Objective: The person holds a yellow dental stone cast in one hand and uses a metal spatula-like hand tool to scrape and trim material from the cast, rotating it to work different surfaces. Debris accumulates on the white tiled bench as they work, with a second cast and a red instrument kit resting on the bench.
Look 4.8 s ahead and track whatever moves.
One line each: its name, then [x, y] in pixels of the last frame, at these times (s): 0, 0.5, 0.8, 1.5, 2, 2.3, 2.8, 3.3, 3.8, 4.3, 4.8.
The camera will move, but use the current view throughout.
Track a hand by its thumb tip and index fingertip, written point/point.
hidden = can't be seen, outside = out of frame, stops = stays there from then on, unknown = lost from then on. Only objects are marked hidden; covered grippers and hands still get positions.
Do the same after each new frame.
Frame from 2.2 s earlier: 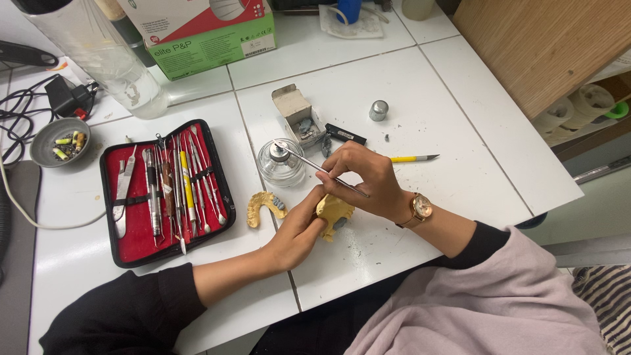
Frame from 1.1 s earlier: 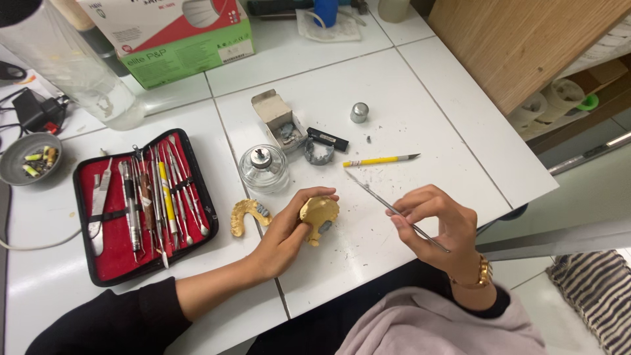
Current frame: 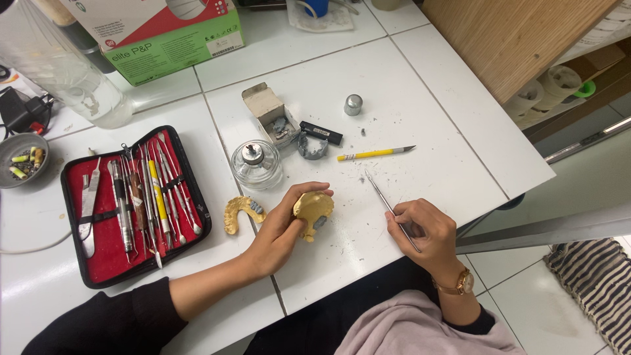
metal wax spatula tool: [392, 213] [391, 214] [391, 214] [393, 219] [392, 215] [395, 212] [391, 216] [397, 209] [319, 179] [349, 182] [380, 230]
left hand: [299, 225]/[324, 186] [299, 225]/[324, 185] [299, 225]/[325, 185] [298, 225]/[323, 185] [299, 224]/[324, 185] [300, 223]/[325, 185] [299, 224]/[324, 185] [302, 222]/[324, 185] [306, 220]/[321, 187] [306, 219]/[327, 184] [306, 220]/[322, 171]
right hand: [390, 215]/[401, 224] [390, 217]/[400, 226] [389, 216]/[399, 225] [390, 218]/[401, 228] [391, 217]/[401, 226] [393, 214]/[405, 223] [390, 217]/[401, 226] [394, 211]/[408, 217] [319, 188]/[334, 187] [352, 190]/[356, 177] [378, 231]/[381, 226]

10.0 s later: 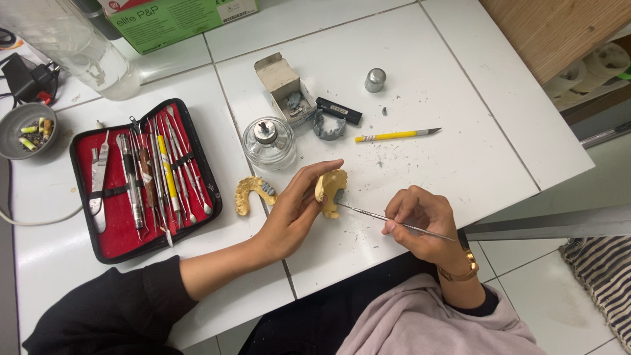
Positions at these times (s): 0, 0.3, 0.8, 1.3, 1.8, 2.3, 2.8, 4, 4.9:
left hand: [319, 204]/[338, 163] [318, 205]/[339, 162] [322, 203]/[342, 161] [324, 203]/[344, 162] [326, 204]/[345, 163] [331, 204]/[347, 163] [333, 203]/[347, 163] stops
right hand: [389, 222]/[403, 220] [386, 222]/[401, 220] [386, 218]/[400, 217] [387, 217]/[403, 219] [387, 215]/[403, 218] [387, 214]/[402, 217] [388, 213]/[403, 217] [388, 212]/[403, 217] [394, 210]/[408, 215]

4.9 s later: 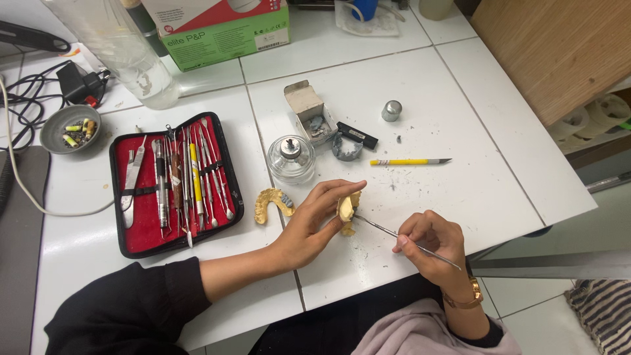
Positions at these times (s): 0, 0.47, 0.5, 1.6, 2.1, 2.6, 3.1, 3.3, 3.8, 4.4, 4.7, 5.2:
metal wax spatula tool: [406, 242] [406, 241] [405, 241] [403, 243] [404, 243] [396, 206] [333, 163] [335, 161] [334, 165] stops
left hand: [347, 222]/[363, 185] [340, 222]/[361, 184] [341, 222]/[361, 184] [332, 219]/[354, 184] [327, 220]/[349, 186] [330, 218]/[347, 187] [332, 219]/[338, 189] stops
right hand: [400, 235]/[414, 241] [403, 235]/[415, 241] [401, 235]/[414, 241] [397, 239]/[411, 244] [403, 241]/[415, 244] [389, 213]/[403, 204] [326, 164]/[340, 164] [329, 164]/[342, 164] [326, 165]/[340, 168] [327, 168]/[341, 167] [327, 167]/[342, 168] [326, 170]/[340, 172]

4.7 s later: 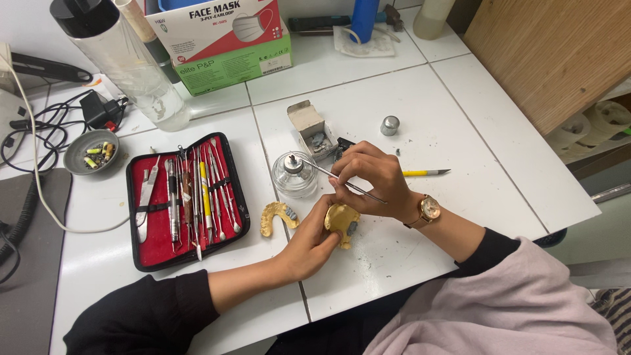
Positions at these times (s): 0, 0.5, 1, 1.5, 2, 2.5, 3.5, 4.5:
metal wax spatula tool: [338, 178] [338, 182] [336, 181] [335, 179] [430, 233] [422, 240] stops
right hand: [330, 181]/[345, 181] [329, 183]/[343, 185] [329, 183]/[342, 184] [327, 178]/[340, 178] [418, 226]/[429, 227] [413, 233]/[426, 240] stops

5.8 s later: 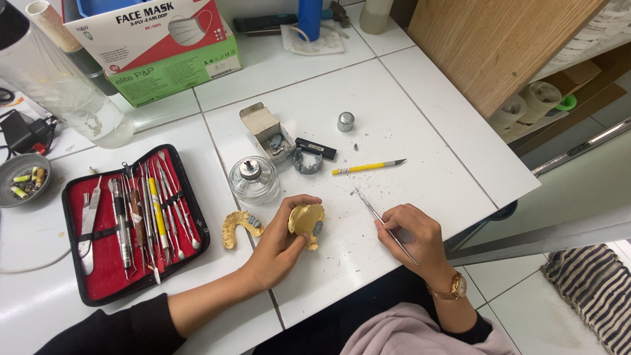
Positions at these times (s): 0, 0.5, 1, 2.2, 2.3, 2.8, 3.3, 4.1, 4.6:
metal wax spatula tool: [385, 227] [382, 228] [385, 225] [351, 200] [369, 214] [382, 232] stops
left hand: [305, 236]/[315, 201] [303, 236]/[313, 202] [305, 236]/[314, 201] [302, 240]/[315, 200] [304, 239]/[316, 200] [305, 243]/[319, 202] [306, 244]/[314, 186] stops
right hand: [380, 224]/[388, 230] [375, 225]/[382, 231] [378, 223]/[385, 224] [338, 203]/[336, 188] [355, 219]/[354, 205] [371, 234]/[372, 229] [367, 232]/[377, 226] stops

